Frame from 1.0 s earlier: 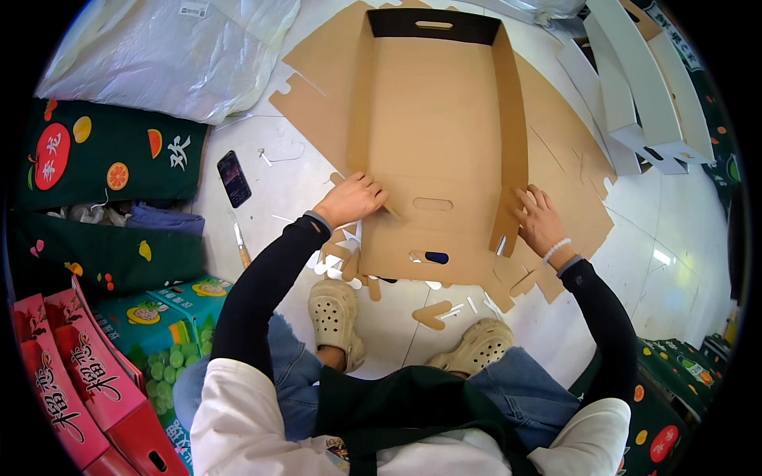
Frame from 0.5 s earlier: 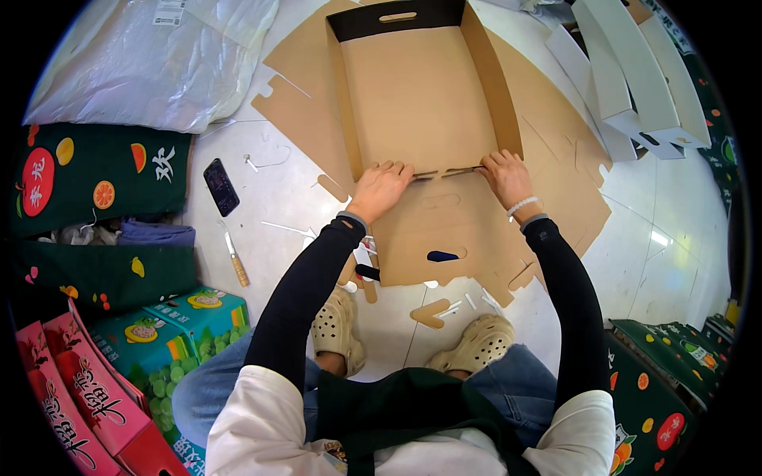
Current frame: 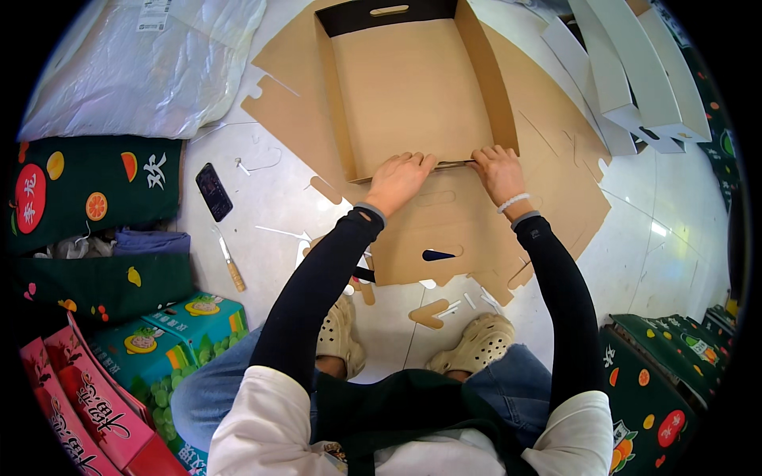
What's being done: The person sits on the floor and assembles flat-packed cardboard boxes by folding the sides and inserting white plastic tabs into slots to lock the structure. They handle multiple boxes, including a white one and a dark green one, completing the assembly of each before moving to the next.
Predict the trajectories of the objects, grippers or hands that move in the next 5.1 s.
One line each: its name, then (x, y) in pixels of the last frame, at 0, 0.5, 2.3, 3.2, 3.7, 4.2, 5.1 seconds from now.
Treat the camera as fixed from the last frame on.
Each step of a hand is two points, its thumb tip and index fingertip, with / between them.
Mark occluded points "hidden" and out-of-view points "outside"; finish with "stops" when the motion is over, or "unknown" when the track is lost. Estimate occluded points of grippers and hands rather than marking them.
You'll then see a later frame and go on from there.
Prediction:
brown and black cardboard box: (419, 133) (424, 131) (415, 112) (412, 95) (414, 83) (417, 66) (419, 59)
left hand: (429, 171)/(423, 164) (433, 170)/(440, 165) (415, 173)/(412, 144) (338, 188)/(343, 149) (350, 154)/(336, 171) (355, 132)/(335, 144) (389, 142)/(380, 104)
right hand: (471, 163)/(477, 160) (509, 189)/(512, 160) (506, 173)/(504, 150) (508, 173)/(505, 150) (500, 149)/(517, 130) (487, 141)/(504, 106) (471, 142)/(463, 108)

